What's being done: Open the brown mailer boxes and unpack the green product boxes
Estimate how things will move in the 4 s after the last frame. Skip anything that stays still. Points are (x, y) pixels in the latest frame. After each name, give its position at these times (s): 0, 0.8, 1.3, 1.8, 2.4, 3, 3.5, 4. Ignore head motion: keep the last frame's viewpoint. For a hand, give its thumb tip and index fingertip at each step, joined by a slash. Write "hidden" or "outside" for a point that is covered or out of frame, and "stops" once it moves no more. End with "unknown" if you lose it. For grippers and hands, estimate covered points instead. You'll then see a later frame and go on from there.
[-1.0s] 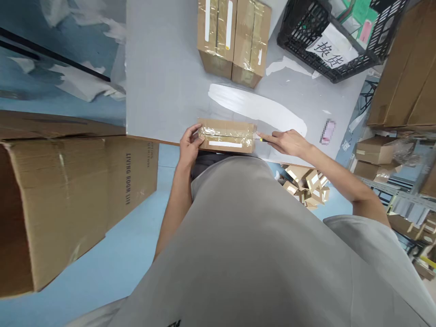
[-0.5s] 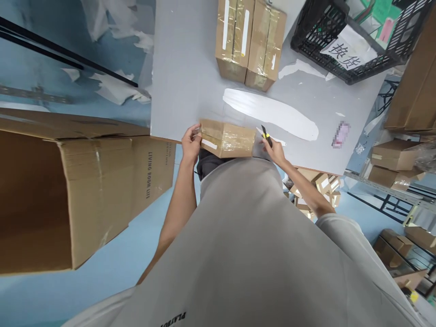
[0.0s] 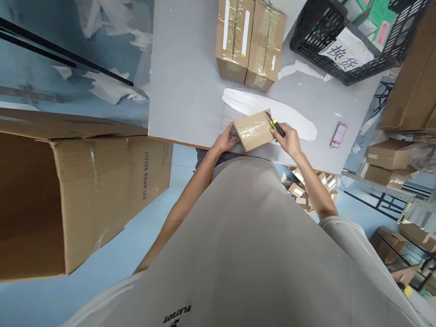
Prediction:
yellow and black utility knife: (277, 126) (256, 150) (249, 147) (250, 152) (251, 154) (274, 135) (281, 132) (281, 140)
left hand: (243, 138)/(238, 124) (238, 129)/(236, 127) (242, 129)/(238, 126) (240, 130)/(237, 127) (239, 131)/(238, 127) (241, 133)/(235, 126) (241, 132)/(235, 123) (272, 145)/(270, 133)
right hand: (269, 126)/(269, 128) (253, 154)/(247, 140) (246, 153)/(244, 138) (255, 159)/(248, 148) (254, 161)/(245, 145) (270, 145)/(270, 129) (272, 135)/(273, 131) (270, 147)/(274, 134)

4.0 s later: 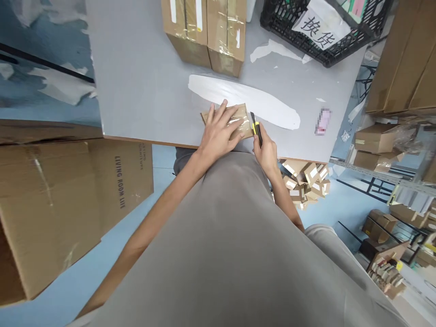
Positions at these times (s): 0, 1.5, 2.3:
yellow and black utility knife: (257, 130) (252, 134) (261, 146)
left hand: (247, 136)/(244, 123) (245, 141)/(249, 125) (236, 140)/(239, 123)
right hand: (244, 138)/(250, 123) (251, 144)/(255, 130) (260, 150)/(258, 139)

